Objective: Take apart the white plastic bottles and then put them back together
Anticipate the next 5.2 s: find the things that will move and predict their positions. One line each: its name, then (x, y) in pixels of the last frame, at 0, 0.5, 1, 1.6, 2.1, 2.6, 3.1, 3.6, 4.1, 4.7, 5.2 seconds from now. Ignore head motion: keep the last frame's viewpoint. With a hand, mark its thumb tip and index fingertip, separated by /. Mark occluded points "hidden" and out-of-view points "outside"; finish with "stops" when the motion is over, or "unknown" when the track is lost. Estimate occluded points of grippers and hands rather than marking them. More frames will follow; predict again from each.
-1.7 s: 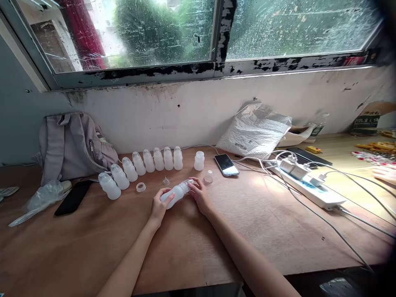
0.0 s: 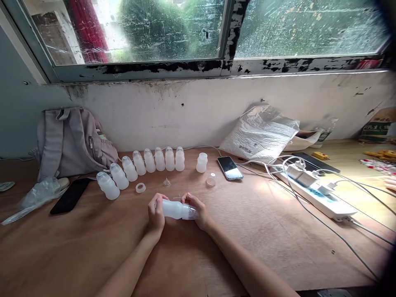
white plastic baby bottle: (175, 210) (173, 204) (178, 196) (182, 192) (185, 180) (189, 163) stops
clear bottle cap: (193, 214) (189, 207) (191, 191) (195, 187) (190, 168) (191, 152) stops
white screw ring: (140, 188) (140, 188) (140, 188) (140, 188) (140, 188) (140, 188) (148, 190) (155, 193) (168, 191) (185, 185) (187, 186)
clear silicone nipple: (166, 182) (166, 182) (166, 182) (166, 182) (166, 182) (166, 182) (166, 182) (166, 185) (186, 190) (187, 186) (188, 187)
left hand: (161, 196)/(168, 202) (164, 191)/(168, 195) (175, 202)/(174, 190) (177, 201)/(174, 186) (170, 196)/(167, 183) (157, 191)/(155, 180) (152, 193)/(144, 183) (158, 193)/(157, 189) (170, 191)/(168, 184) (182, 183)/(185, 182) (185, 185)/(186, 182)
right hand: (190, 192)/(185, 204) (193, 189)/(190, 196) (194, 188)/(195, 185) (194, 186)/(196, 179) (189, 172)/(189, 164) (189, 155)/(190, 150) (190, 152)/(190, 147) (167, 186)/(167, 182) (186, 192)/(187, 186) (187, 188)/(188, 183) (189, 188)/(191, 190)

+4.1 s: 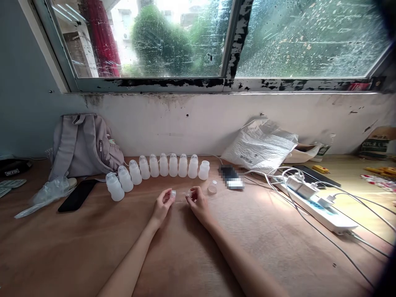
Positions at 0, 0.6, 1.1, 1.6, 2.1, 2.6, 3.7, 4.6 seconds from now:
white screw ring: (172, 195) (188, 190) (190, 191) (188, 192) stops
left hand: (174, 195)/(172, 189) (185, 188)/(188, 187) (188, 190)/(189, 188) (188, 190)/(188, 188) (188, 191)/(189, 193) (187, 192)/(188, 193) (187, 197)/(188, 191) (186, 197)/(189, 189)

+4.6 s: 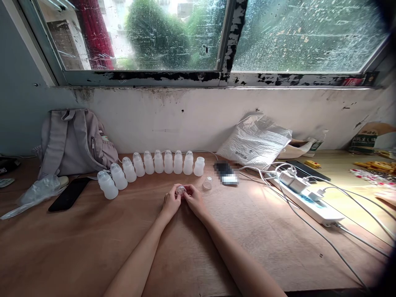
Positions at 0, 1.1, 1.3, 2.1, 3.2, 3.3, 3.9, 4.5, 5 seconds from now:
white screw ring: (181, 191) (181, 191) (183, 192) (184, 191) (181, 191) (181, 191) (180, 191) (170, 187) (167, 184)
clear silicone nipple: (181, 190) (181, 190) (183, 192) hidden (181, 191) (181, 191) (180, 190) (170, 186) (167, 183)
white plastic baby bottle: (199, 167) (199, 167) (199, 167) (199, 167) (199, 167) (199, 167) (199, 167) (198, 166) (187, 186)
left hand: (180, 194)/(183, 186) (181, 194)/(184, 187) (181, 196)/(185, 187) (183, 192)/(186, 188) (183, 190)/(184, 190) (183, 190)/(184, 189) (177, 187)/(179, 184) (172, 189)/(170, 183) (163, 181)/(167, 181)
right hand: (184, 192)/(182, 189) (184, 192)/(183, 189) (184, 192)/(185, 190) (185, 191)/(187, 192) (184, 190)/(184, 191) (184, 190)/(183, 191) (188, 189)/(184, 189) (196, 167)/(202, 158) (184, 188)/(187, 177)

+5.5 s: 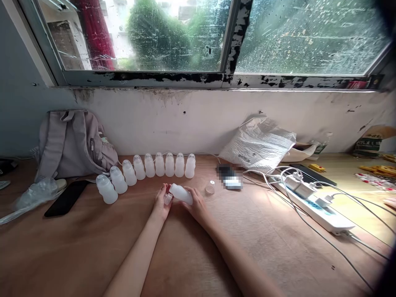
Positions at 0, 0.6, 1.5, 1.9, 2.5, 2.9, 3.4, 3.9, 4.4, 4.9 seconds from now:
white screw ring: (168, 198) (166, 197) (171, 191) (173, 193) (174, 194) (176, 193) (171, 203) (170, 201) (170, 186) (178, 188)
clear silicone nipple: (167, 199) (167, 194) (166, 187) (168, 189) (170, 189) (171, 188) (163, 195) (162, 192) (168, 180) (178, 181)
white plastic baby bottle: (181, 194) (181, 200) (183, 198) (185, 201) (185, 201) (188, 203) (182, 213) (181, 213) (174, 200) (176, 205)
left hand: (165, 185)/(166, 186) (162, 185)/(168, 186) (169, 187)/(169, 187) (170, 189)/(171, 187) (170, 189)/(170, 187) (174, 190)/(172, 184) (173, 193)/(174, 191) (173, 190)/(173, 183) (167, 187)/(174, 188) (174, 189)/(183, 194)
right hand: (182, 201)/(184, 189) (181, 205)/(180, 193) (184, 199)/(185, 195) (189, 195)/(187, 199) (188, 196)/(187, 198) (190, 192)/(184, 202) (179, 207)/(176, 210) (182, 202)/(173, 213) (190, 194)/(187, 191) (207, 186)/(211, 183)

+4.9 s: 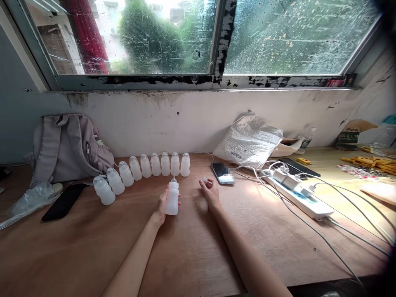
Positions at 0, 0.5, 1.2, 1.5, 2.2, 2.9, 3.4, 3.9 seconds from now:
white screw ring: (174, 186) (189, 192) (192, 190) (189, 191) (186, 193) (180, 198) (183, 188) (199, 163)
clear silicone nipple: (174, 179) (192, 188) hidden hidden hidden hidden hidden hidden
white plastic baby bottle: (172, 201) (182, 206) (185, 205) (183, 204) (180, 206) (177, 210) (183, 197) (198, 170)
clear bottle cap: (204, 183) (200, 183) (194, 186) (191, 187) (188, 188) (182, 191) (184, 183) (199, 160)
left hand: (170, 186)/(179, 191) (190, 201)/(188, 197) (191, 203)/(189, 199) (190, 201)/(189, 198) (187, 201)/(186, 199) (180, 200)/(182, 200) (175, 198)/(178, 199) (176, 200)/(177, 197)
right hand: (201, 182)/(205, 179) (204, 179)/(201, 177) (193, 184)/(192, 183) (194, 184)/(189, 181) (188, 188)/(185, 184) (181, 188)/(178, 187) (181, 205)/(181, 197) (195, 177)/(197, 174)

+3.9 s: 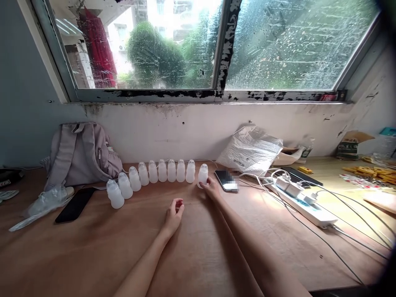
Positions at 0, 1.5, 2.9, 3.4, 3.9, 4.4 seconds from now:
white plastic baby bottle: (115, 195) (115, 195) (114, 193) (117, 195) (184, 221) (183, 221)
left hand: (183, 205)/(184, 201) (186, 212)/(189, 208) (128, 191)/(103, 194) (127, 193)/(121, 193) (191, 210)/(191, 212) (186, 208)/(191, 214)
right hand: (201, 183)/(202, 180) (212, 184)/(211, 183) (199, 198)/(196, 197) (197, 197)/(195, 196) (193, 197)/(187, 197) (195, 193)/(189, 197)

